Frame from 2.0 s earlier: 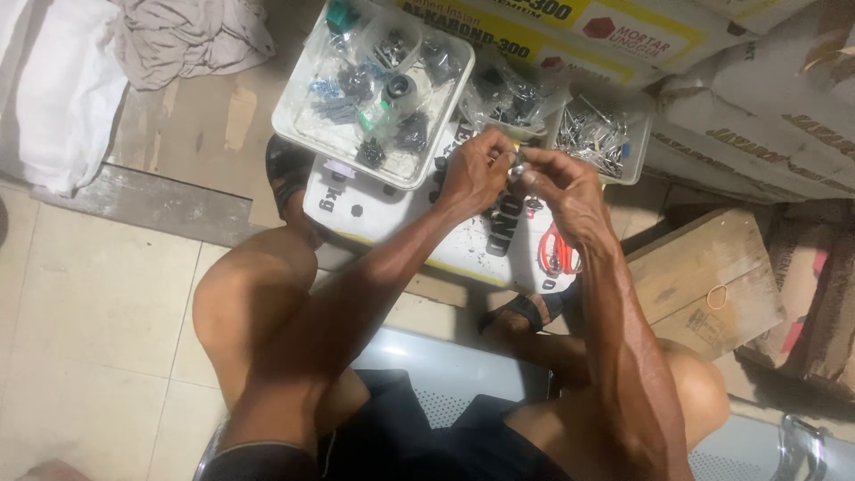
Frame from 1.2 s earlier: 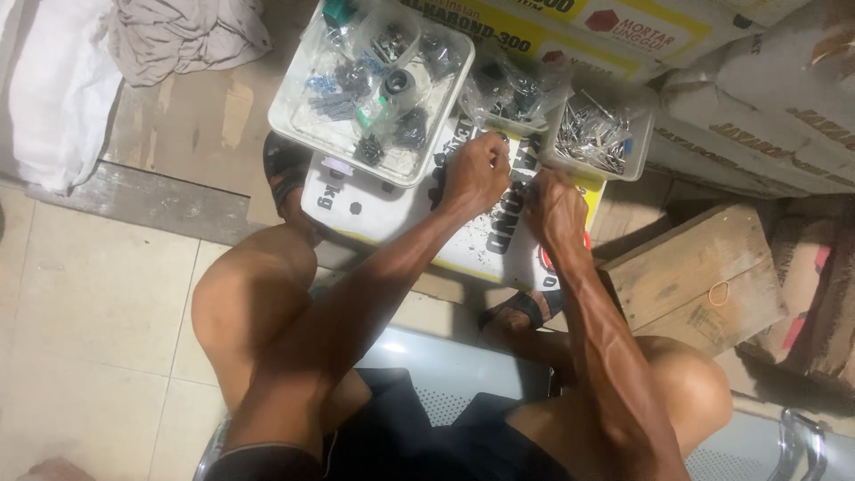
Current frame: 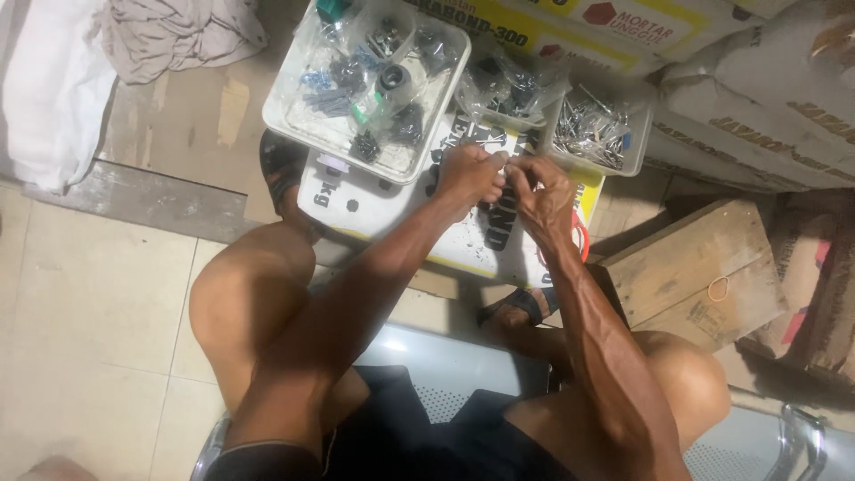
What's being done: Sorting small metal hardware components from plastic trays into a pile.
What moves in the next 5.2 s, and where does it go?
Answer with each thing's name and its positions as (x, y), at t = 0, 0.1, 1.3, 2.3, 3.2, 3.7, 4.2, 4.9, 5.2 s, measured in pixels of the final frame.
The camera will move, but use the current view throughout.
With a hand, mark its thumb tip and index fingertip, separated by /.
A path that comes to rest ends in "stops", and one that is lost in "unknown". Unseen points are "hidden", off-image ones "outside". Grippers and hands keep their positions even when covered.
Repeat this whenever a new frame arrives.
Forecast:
silver rivet with washer: hidden hidden hidden hidden (499, 156) (504, 141) (504, 128) (508, 136) (518, 149)
left hand: (504, 155)/(496, 167) (498, 158)/(494, 166) (487, 153)/(491, 145) (478, 176)/(477, 181) (490, 148)/(496, 149) (502, 115)/(506, 116) (487, 130)/(494, 124) (495, 133)/(504, 136) (508, 156)/(516, 159)
right hand: (512, 166)/(509, 165) (508, 171)/(505, 167) (516, 172)/(515, 164) (515, 184)/(513, 185) (515, 167)/(511, 178) (476, 187)/(484, 182) (540, 149)/(534, 143) (524, 155)/(519, 150) (517, 161)/(523, 138)

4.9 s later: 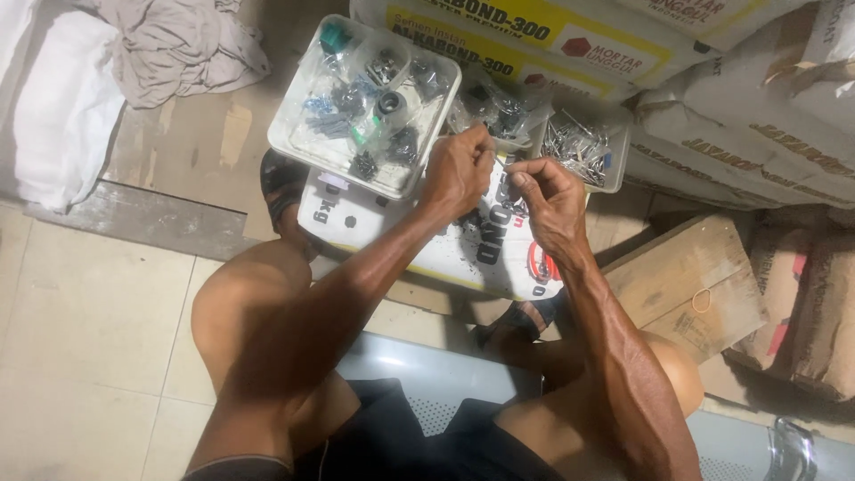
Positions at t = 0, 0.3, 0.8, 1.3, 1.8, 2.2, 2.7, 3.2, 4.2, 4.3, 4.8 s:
silver rivet with washer: hidden hidden hidden hidden hidden (502, 159) (497, 162) (518, 178) hidden hidden hidden
left hand: (486, 153)/(494, 156) (498, 174)/(506, 177) (488, 159)/(495, 163) (477, 187)/(474, 193) (459, 214)/(454, 214) (486, 158)/(485, 155) (486, 161)/(483, 153) (505, 184)/(519, 177) (506, 171)/(500, 166) (504, 172)/(498, 167) (477, 164)/(482, 168)
right hand: (513, 173)/(508, 168) (506, 179)/(511, 158) (517, 219)/(524, 206) (476, 214)/(483, 203) (503, 198)/(503, 195) (529, 169)/(520, 160) (515, 176)/(507, 168) (518, 176)/(521, 169) (472, 205)/(478, 220) (491, 196)/(485, 225) (485, 163)/(481, 172)

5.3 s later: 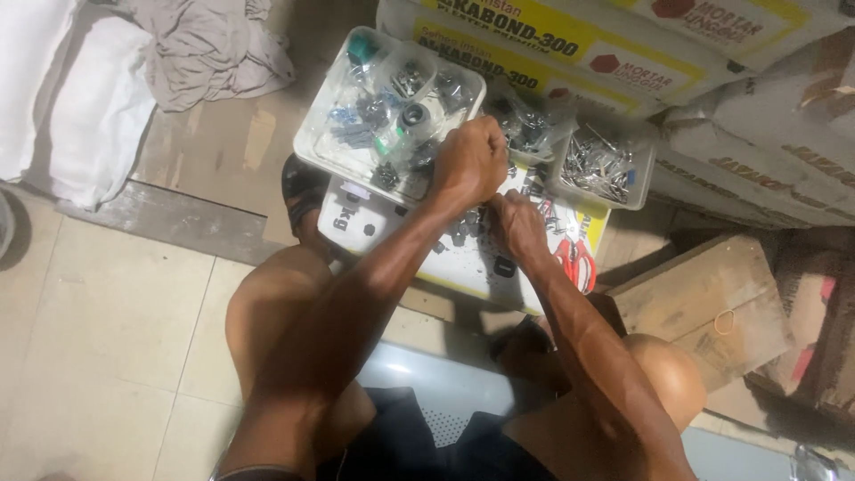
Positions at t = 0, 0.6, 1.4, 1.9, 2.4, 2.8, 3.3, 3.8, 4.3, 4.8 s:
silver rivet with washer: (513, 165) (518, 161) (531, 182) hidden hidden hidden hidden hidden hidden hidden
left hand: (501, 150)/(505, 156) (501, 147)/(507, 148) (520, 186)/(525, 193) (512, 152)/(517, 148) (526, 134)/(529, 137) (521, 128)/(526, 133) (526, 133)/(526, 140) (516, 136)/(515, 143) (525, 186)/(530, 173) (515, 172)/(518, 166)
right hand: (491, 221)/(493, 212) (533, 188)/(530, 174) (529, 186)/(531, 170) (530, 217)/(534, 207) (509, 201)/(504, 191) (515, 199)/(512, 199) (487, 196)/(490, 212) (500, 189)/(497, 188) (541, 182)/(536, 190) (537, 181)/(529, 188)

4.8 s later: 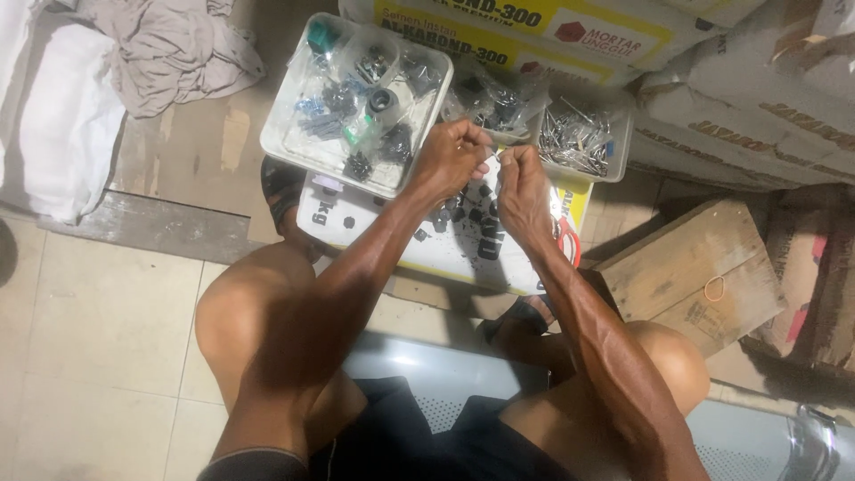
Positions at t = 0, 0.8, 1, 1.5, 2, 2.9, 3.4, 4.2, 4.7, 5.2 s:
silver rivet with washer: (492, 150) (481, 153) (503, 159) (513, 156) hidden hidden hidden hidden hidden hidden
silver rivet with washer: hidden hidden hidden hidden hidden hidden hidden hidden (498, 158) (492, 140)
left hand: (483, 150)/(487, 143) (473, 147)/(479, 144) (495, 150)/(499, 142) (510, 154)/(513, 147) (468, 79)/(475, 86) (475, 86)/(484, 89) (487, 184)/(487, 190) (472, 165)/(480, 173) (499, 162)/(494, 160) (473, 132)/(470, 129)
right hand: (508, 158)/(501, 166) (486, 164)/(478, 140) (495, 182)/(497, 144) (506, 169)/(518, 153) (534, 181)/(519, 172) (473, 187)/(484, 195) (500, 187)/(496, 186) (490, 185)/(488, 181) (500, 163)/(502, 155) (503, 159)/(504, 151)

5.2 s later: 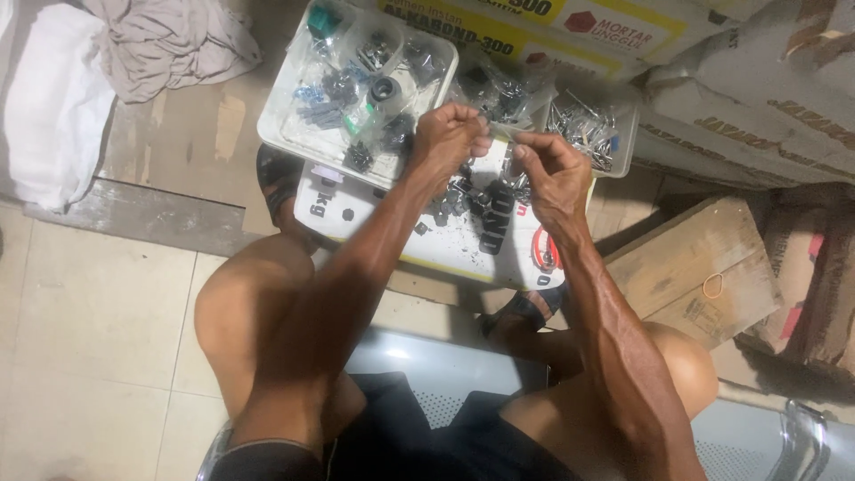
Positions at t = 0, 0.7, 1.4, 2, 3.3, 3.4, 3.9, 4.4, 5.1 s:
silver rivet with washer: hidden hidden hidden hidden (461, 152) (495, 161) (526, 148) (530, 156) (534, 146)
left hand: (482, 121)/(478, 118) (491, 134)/(499, 126) (490, 130)/(494, 136) (484, 133)/(491, 138) (483, 154)/(485, 144) (490, 164)/(489, 153) (514, 152)/(515, 141) (518, 148)/(522, 138) (523, 148)/(535, 146)
right hand: (513, 150)/(514, 141) (513, 149)/(515, 140) (522, 206)/(530, 179) (478, 198)/(473, 199) (551, 164)/(549, 158) (552, 175)/(549, 166) (544, 161)/(543, 160) (541, 173)/(537, 176) (536, 158)/(538, 143)

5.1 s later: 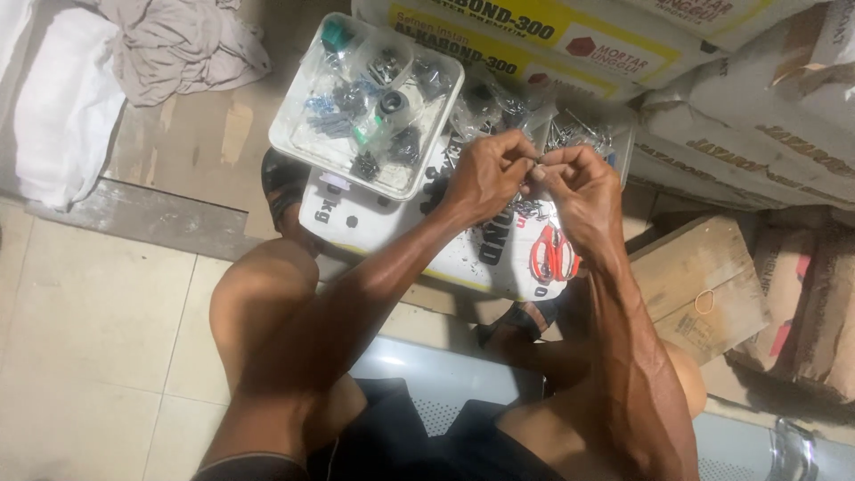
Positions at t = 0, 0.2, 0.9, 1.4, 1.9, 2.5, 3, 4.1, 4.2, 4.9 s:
silver rivet with washer: hidden hidden hidden hidden hidden (494, 191) (492, 191) (514, 171) hidden hidden
left hand: (526, 162)/(538, 160) (518, 169)/(533, 168) (509, 130)/(511, 129) (474, 211)/(473, 203) (473, 204)/(470, 203) (487, 177)/(491, 175) (490, 183)/(495, 183) (504, 176)/(513, 174) (505, 163)/(511, 162) (481, 100)/(490, 99)
right hand: (539, 171)/(541, 158) (532, 174)/(534, 171) (468, 209)/(474, 203) (505, 189)/(513, 196) (546, 193)/(541, 192) (515, 193)/(507, 188) (502, 199)/(496, 194) (521, 186)/(524, 179) (526, 200)/(527, 192) (451, 168)/(460, 162)

